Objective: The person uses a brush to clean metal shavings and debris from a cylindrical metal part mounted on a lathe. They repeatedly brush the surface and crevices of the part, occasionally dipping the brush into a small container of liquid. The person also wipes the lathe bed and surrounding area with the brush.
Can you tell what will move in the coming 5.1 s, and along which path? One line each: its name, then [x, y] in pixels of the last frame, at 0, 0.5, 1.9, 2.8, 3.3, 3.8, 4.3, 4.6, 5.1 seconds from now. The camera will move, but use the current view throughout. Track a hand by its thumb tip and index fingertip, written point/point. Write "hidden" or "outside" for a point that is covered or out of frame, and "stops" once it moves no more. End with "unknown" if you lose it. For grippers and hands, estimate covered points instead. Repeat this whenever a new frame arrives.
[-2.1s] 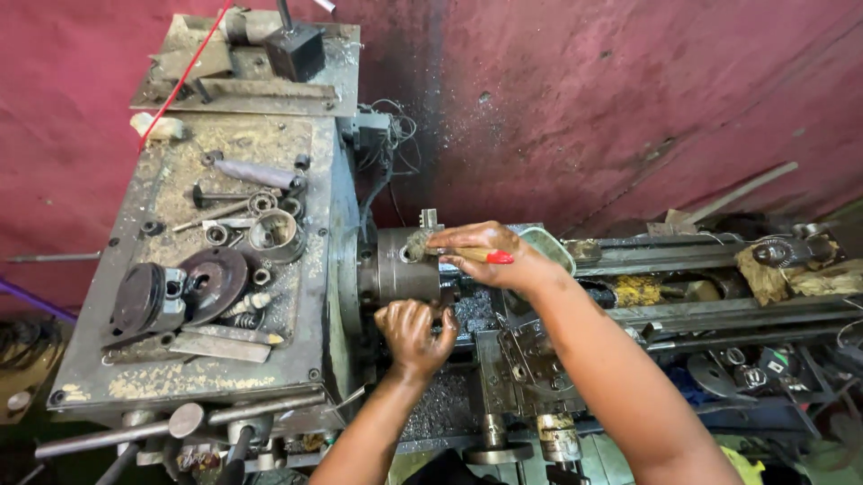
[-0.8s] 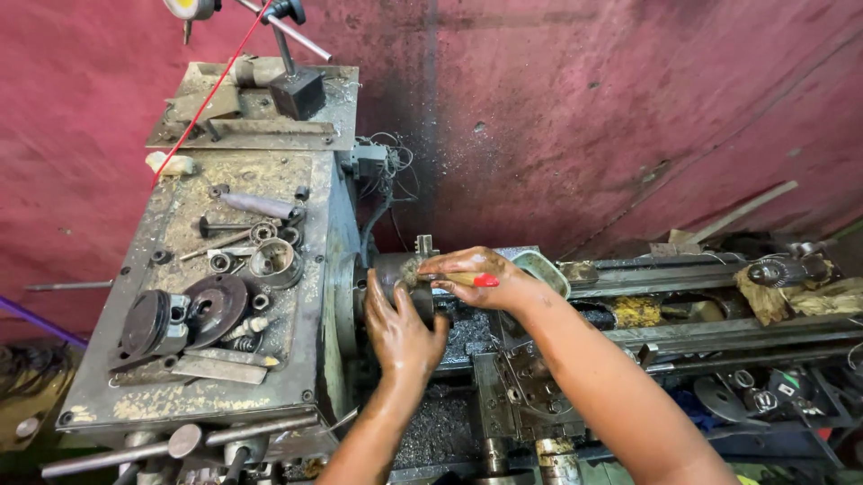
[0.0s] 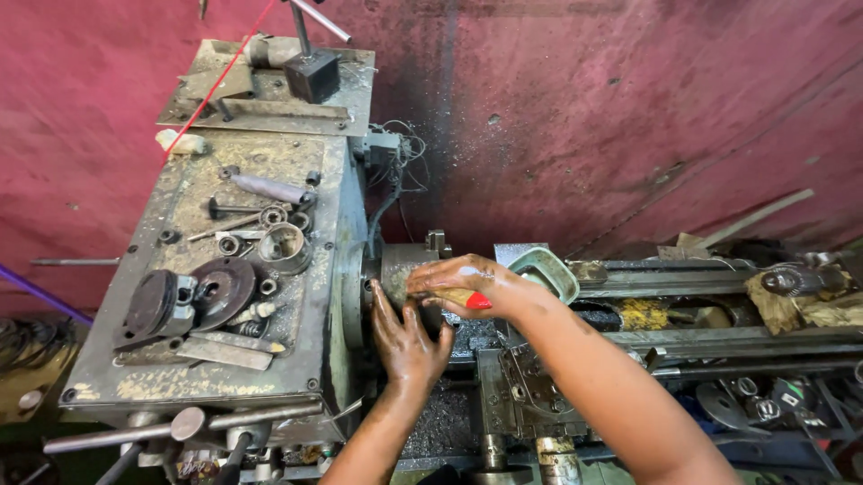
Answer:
wooden brush with red tip: [450, 295] [450, 311] [437, 312] [474, 240] [465, 252] [459, 262] [442, 293] [439, 275] [462, 259]
left hand: [440, 327]/[412, 307] [445, 335]/[399, 301] [440, 358]/[382, 323] [446, 335]/[412, 300] [442, 328]/[410, 295] [443, 333]/[412, 296] [443, 332]/[414, 305] [443, 329]/[413, 300] [440, 341]/[417, 320]
right hand: [427, 305]/[412, 294] [429, 321]/[426, 316] [433, 328]/[449, 324] [455, 246]/[455, 235] [454, 264]/[453, 255] [434, 269]/[430, 257] [412, 299]/[405, 292] [416, 277]/[409, 269] [430, 265]/[427, 253]

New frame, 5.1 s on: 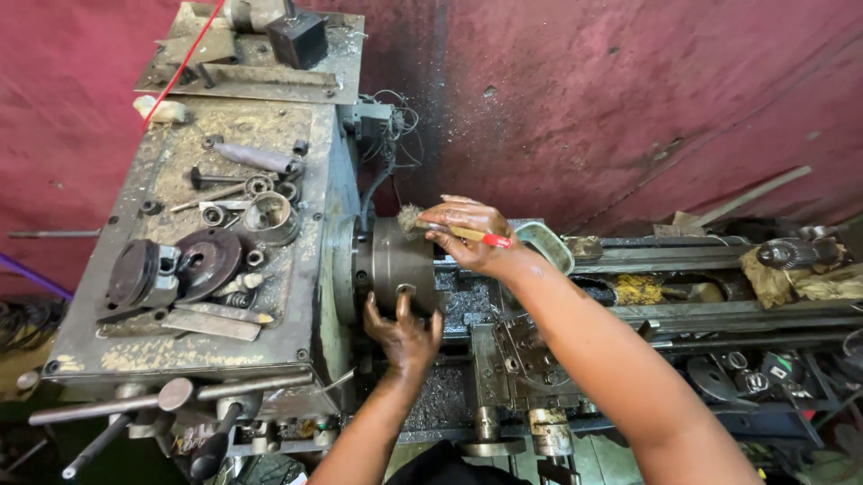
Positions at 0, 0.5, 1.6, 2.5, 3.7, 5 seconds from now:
wooden brush with red tip: [456, 229] [463, 204] [476, 203] [440, 277] [453, 242] [408, 244]
left hand: [435, 316]/[411, 294] [438, 294]/[412, 276] [438, 282]/[425, 245] [428, 309]/[406, 298] [459, 290]/[435, 261] [443, 286]/[430, 280]
right hand: [423, 235]/[419, 223] [443, 213]/[441, 207] [451, 201]/[447, 199] [405, 284]/[412, 276] [428, 249]/[421, 238] [388, 259]/[385, 246]

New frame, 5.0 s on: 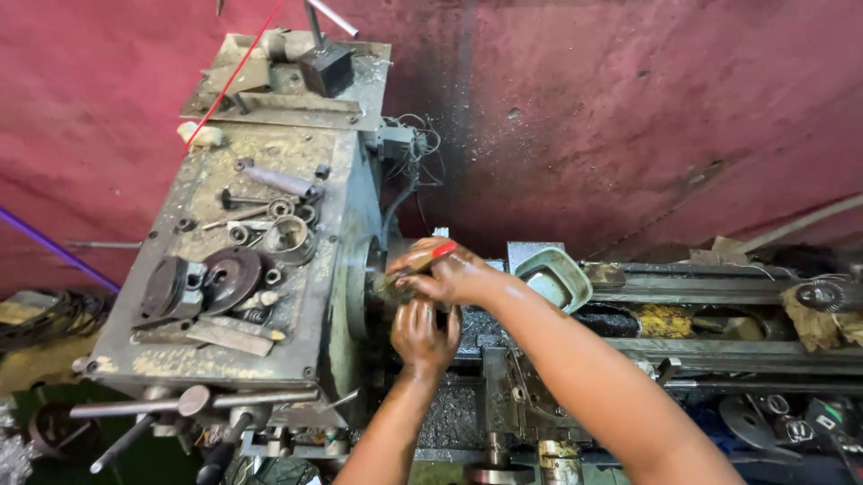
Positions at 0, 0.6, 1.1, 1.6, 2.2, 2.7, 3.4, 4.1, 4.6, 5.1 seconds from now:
wooden brush with red tip: [415, 267] [449, 239] [450, 257] [451, 250] [462, 242] [471, 260] [473, 240] [468, 238] stops
left hand: [450, 309]/[437, 302] [451, 319]/[442, 314] [403, 275]/[407, 265] [419, 254]/[412, 252] [427, 255]/[412, 251] [448, 293]/[410, 253] [447, 299]/[408, 256] [445, 290]/[404, 244] [444, 282]/[405, 246] [444, 280]/[405, 247]
right hand: [394, 281]/[393, 268] [431, 249]/[424, 243] [433, 278]/[433, 267] [428, 271]/[455, 269] [446, 259]/[456, 254] [455, 288]/[453, 280] [451, 253]/[449, 243] [443, 254]/[440, 247] [442, 250]/[437, 241] [442, 247]/[436, 237]

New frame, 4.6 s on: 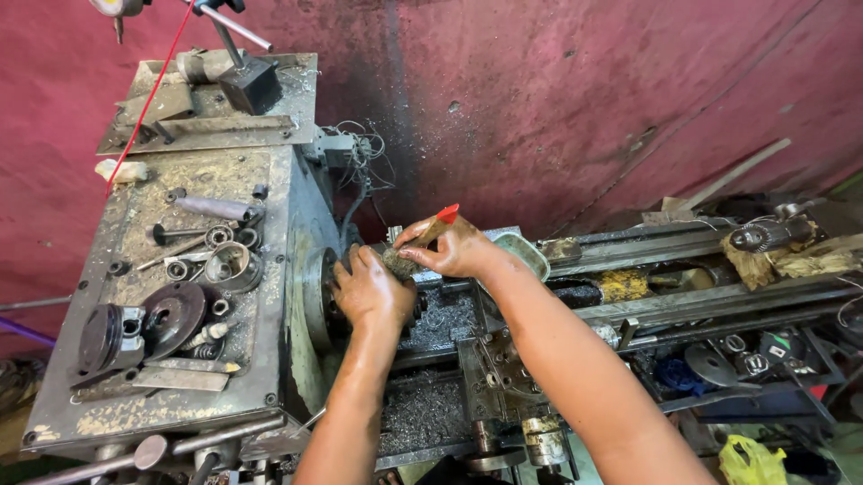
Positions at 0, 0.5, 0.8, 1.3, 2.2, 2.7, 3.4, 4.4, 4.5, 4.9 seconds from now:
wooden brush with red tip: [421, 240] [420, 238] [422, 237] [424, 238] [425, 233] [416, 248] [383, 337] [432, 215] [434, 213] [440, 216]
left hand: [409, 283]/[365, 255] [409, 282]/[366, 255] [410, 283]/[364, 254] [412, 292]/[370, 261] [410, 289]/[397, 301] [419, 332]/[407, 338] [416, 362]/[405, 354] [400, 258]/[391, 245] [405, 253]/[392, 247] [404, 251]/[388, 251]
right hand: [400, 253]/[394, 244] [400, 249]/[392, 240] [401, 248]/[395, 239] [402, 248]/[397, 243] [402, 245]/[399, 238] [397, 258]/[391, 254] [380, 353]/[362, 348] [408, 222]/[410, 227] [415, 221]/[419, 229] [413, 231]/[427, 238]

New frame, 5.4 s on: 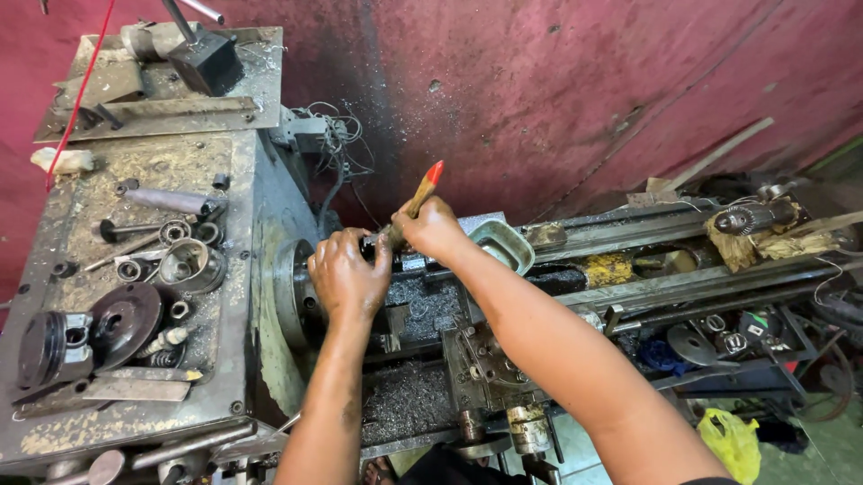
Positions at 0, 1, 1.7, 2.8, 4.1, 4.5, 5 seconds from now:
wooden brush with red tip: [413, 207] [413, 222] [412, 220] [391, 243] [374, 251] [379, 259] [409, 208]
left hand: [384, 242]/[367, 243] [369, 264]/[374, 252] [389, 306]/[382, 289] [391, 311]/[382, 291] [399, 308]/[379, 294] [401, 308]/[375, 290] [390, 285]/[378, 293]
right hand: [389, 216]/[408, 221] [397, 228]/[400, 237] [389, 222]/[386, 225] [367, 260]/[360, 253] [349, 266]/[341, 253] [354, 278]/[349, 273] [387, 213]/[384, 206]

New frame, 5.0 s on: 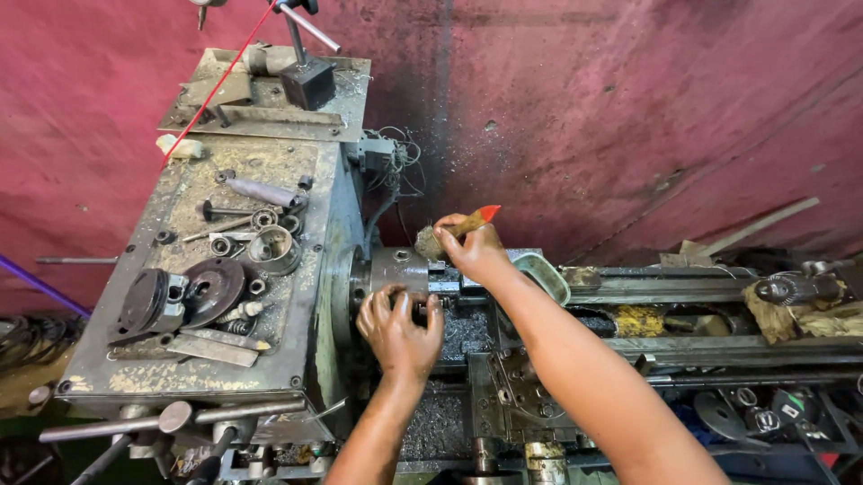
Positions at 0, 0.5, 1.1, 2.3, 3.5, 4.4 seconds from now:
left hand: [433, 298]/[419, 305] [429, 260]/[411, 244] [417, 260]/[405, 239] [460, 320]/[414, 261] [440, 323]/[424, 274] [438, 259]/[418, 255]

